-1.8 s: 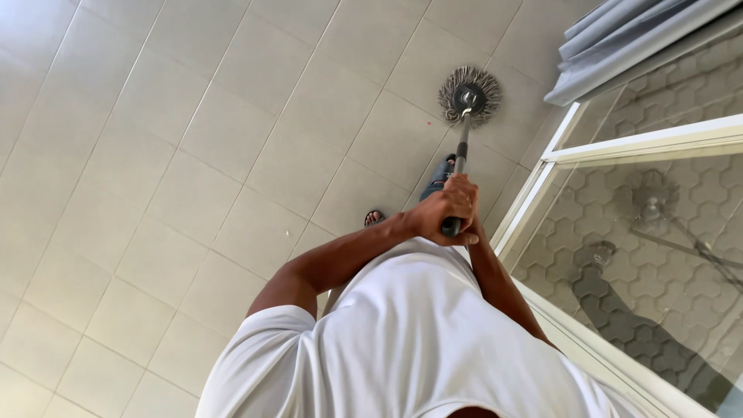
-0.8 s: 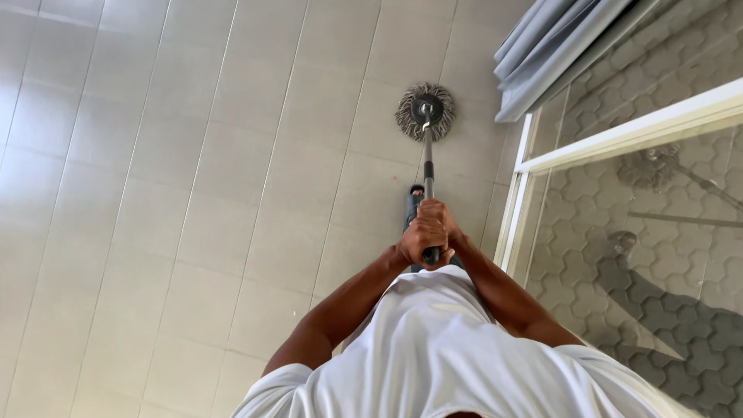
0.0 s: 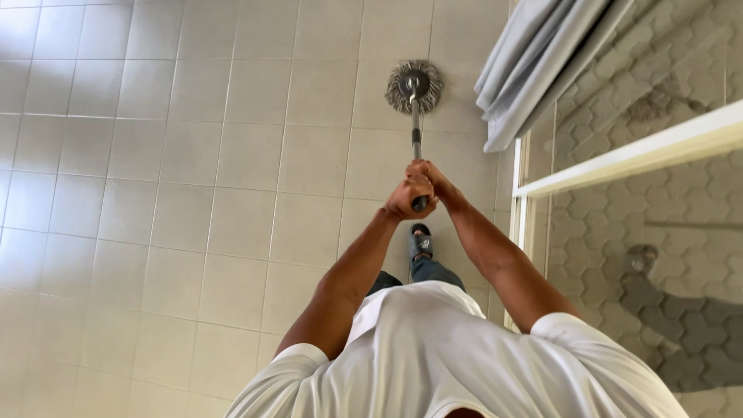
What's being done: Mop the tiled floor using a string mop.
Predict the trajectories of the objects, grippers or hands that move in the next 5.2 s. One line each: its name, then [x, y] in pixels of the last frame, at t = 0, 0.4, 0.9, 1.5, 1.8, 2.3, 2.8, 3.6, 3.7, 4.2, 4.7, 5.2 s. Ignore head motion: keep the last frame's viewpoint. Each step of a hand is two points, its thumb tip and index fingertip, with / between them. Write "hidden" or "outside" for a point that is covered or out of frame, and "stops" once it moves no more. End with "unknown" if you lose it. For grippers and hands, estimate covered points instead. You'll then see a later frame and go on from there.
string mop with round head and grey handle: [417, 136] [408, 169] [398, 225] [389, 278] [392, 261] [418, 179] [447, 129] [427, 189] [427, 197] [424, 244] [393, 261] [402, 190]
left hand: [438, 197]/[425, 202] [424, 253]/[415, 255] [409, 308]/[404, 310] [412, 370]/[399, 367] [400, 344]/[391, 346] [420, 215]/[410, 225] [465, 178]/[457, 184] [446, 261]/[437, 266] [446, 268]/[436, 274] [442, 317]/[432, 325] [405, 344]/[396, 346] [408, 247]/[402, 251]
right hand: [405, 179]/[415, 184] [393, 222]/[405, 227] [383, 271]/[400, 277] [381, 327]/[396, 329] [377, 315]/[389, 310] [394, 205]/[405, 206] [430, 166]/[436, 173] [412, 232]/[418, 238] [412, 238]/[418, 243] [400, 288]/[419, 291] [373, 305]/[391, 309] [381, 223]/[397, 228]

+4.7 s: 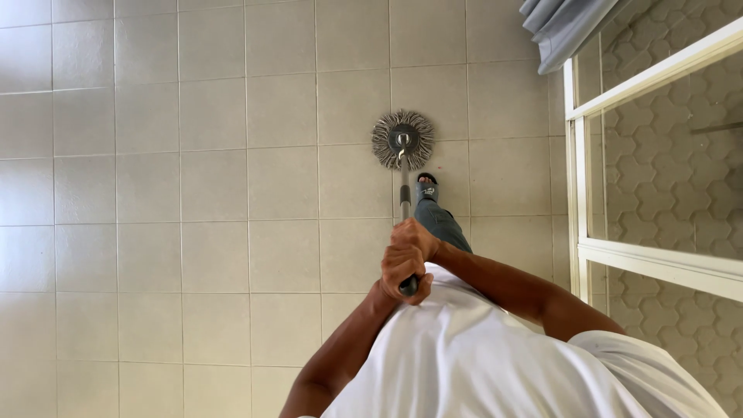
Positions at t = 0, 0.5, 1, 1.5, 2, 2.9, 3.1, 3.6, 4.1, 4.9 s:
string mop with round head and grey handle: [405, 193] [405, 123] [412, 60] [411, 69] [419, 126] [420, 180] [419, 159] [422, 112] [420, 75] [421, 141]
left hand: [430, 271]/[420, 276] [419, 178]/[413, 185] [429, 113]/[422, 118] [429, 131]/[425, 135] [448, 188]/[442, 194] [446, 262]/[431, 272] [446, 237]/[432, 249] [444, 176]/[431, 187] [444, 133]/[434, 144] [438, 215]/[429, 223]
right hand: [388, 245]/[408, 249] [385, 165]/[403, 170] [394, 117]/[405, 119] [398, 120]/[406, 126] [409, 173]/[414, 177] [408, 250]/[414, 242] [405, 226]/[415, 220] [403, 172]/[414, 170] [409, 135]/[417, 136] [402, 202]/[412, 202]

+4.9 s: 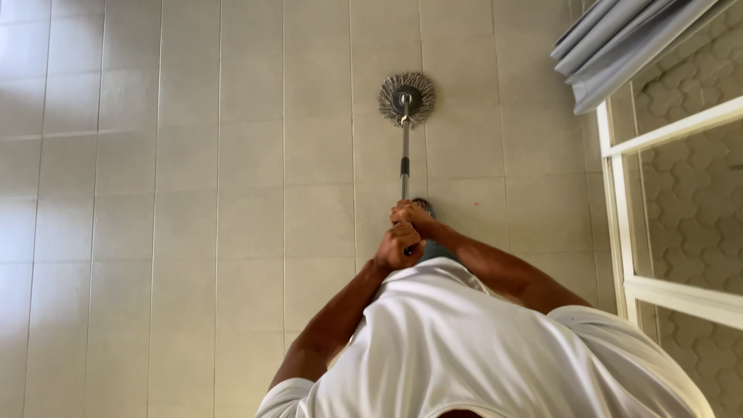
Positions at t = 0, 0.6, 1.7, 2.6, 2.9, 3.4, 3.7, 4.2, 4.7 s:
string mop with round head and grey handle: [405, 166] [411, 203] [424, 147] [405, 105] [408, 122] [402, 150] [394, 177] [375, 266] [384, 219]
left hand: [423, 240]/[414, 248] [433, 275]/[422, 287] [452, 199]/[440, 211] [423, 139]/[415, 149] [426, 168]/[419, 176] [411, 202]/[403, 216] [407, 245]/[397, 260] [383, 352]/[373, 373] [404, 304]/[391, 319]
right hand: [390, 226]/[400, 226] [397, 261]/[414, 258] [414, 195]/[428, 198] [462, 152]/[474, 157] [391, 163]/[404, 167] [378, 197]/[386, 200] [379, 227]/[386, 229] [360, 335]/[374, 325] [379, 286]/[385, 277]

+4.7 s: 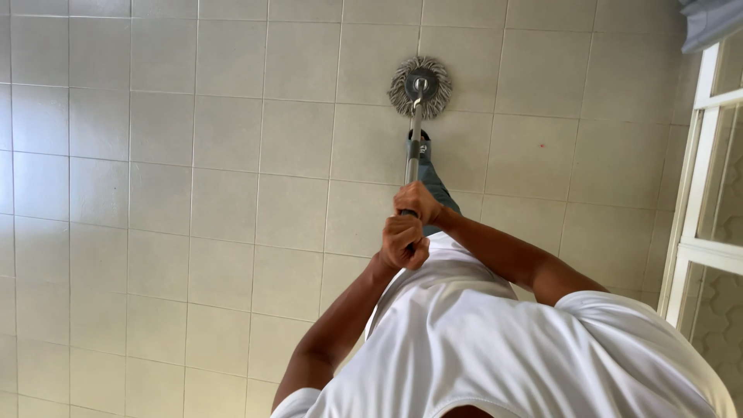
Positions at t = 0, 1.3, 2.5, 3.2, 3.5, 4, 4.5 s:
string mop with round head and grey handle: [414, 149] [456, 29] [452, 110] [440, 145] [440, 116] [458, 74] [462, 45]
left hand: [427, 235]/[411, 249] [471, 95]/[463, 95] [474, 186]/[461, 185] [470, 226]/[452, 230] [461, 188]/[443, 194] [475, 137]/[460, 146] [486, 113]/[474, 119]
right hand: [397, 222]/[402, 215] [442, 63]/[440, 80] [440, 152]/[439, 166] [420, 201]/[427, 204] [417, 178]/[425, 179] [435, 136]/[439, 134] [443, 108]/[448, 111]

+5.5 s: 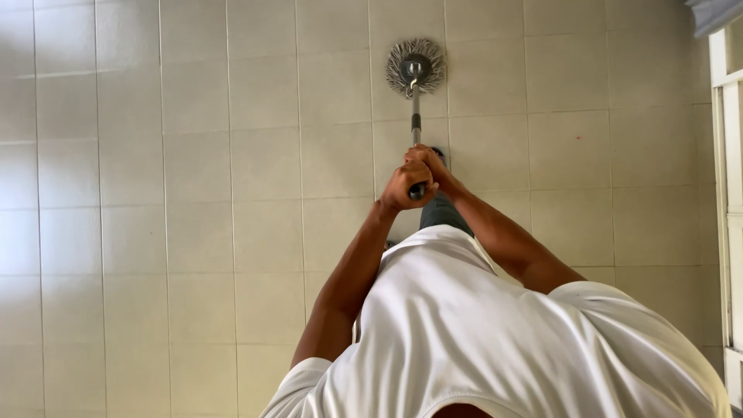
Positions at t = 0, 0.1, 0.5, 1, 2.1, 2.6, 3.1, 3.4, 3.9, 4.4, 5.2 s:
string mop with round head and grey handle: [416, 121] [417, 128] [413, 198] [413, 181] [410, 84] [410, 66] [406, 103] [412, 115] [410, 158] [410, 154] [405, 66]
left hand: [439, 186]/[426, 190] [435, 194]/[424, 196] [437, 268]/[428, 269] [432, 242]/[421, 248] [445, 153]/[437, 154] [441, 140]/[436, 139] [436, 181]/[430, 181] [435, 188]/[428, 185] [446, 232]/[433, 235] [433, 228]/[419, 236] [433, 129]/[425, 136]
right hand: [404, 159]/[413, 169] [404, 164]/[411, 173] [398, 232]/[414, 240] [411, 224]/[416, 218] [404, 132]/[414, 131] [402, 114]/[411, 115] [400, 157]/[409, 157] [403, 166]/[407, 169] [406, 210]/[406, 214] [400, 211]/[402, 213] [396, 132]/[401, 133]

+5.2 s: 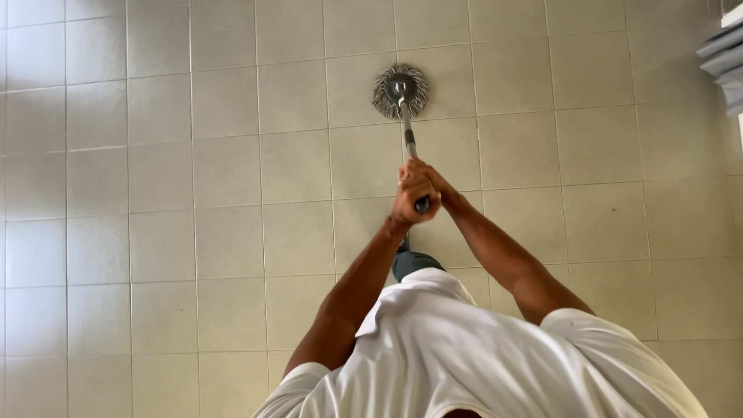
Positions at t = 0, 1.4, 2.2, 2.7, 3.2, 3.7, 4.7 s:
string mop with round head and grey handle: [410, 137] [396, 129] [391, 197] [385, 235] [393, 179] [392, 151] [391, 173]
left hand: [439, 195]/[431, 202] [415, 185]/[405, 185] [410, 274]/[396, 277] [414, 320]/[401, 324] [415, 237]/[402, 243] [414, 221]/[408, 221] [404, 248]/[403, 243]
right hand: [403, 195]/[408, 195] [383, 168]/[382, 175] [375, 250]/[377, 250] [382, 290]/[389, 290] [390, 238]/[389, 223] [383, 206]/[388, 208] [375, 217]/[388, 223]

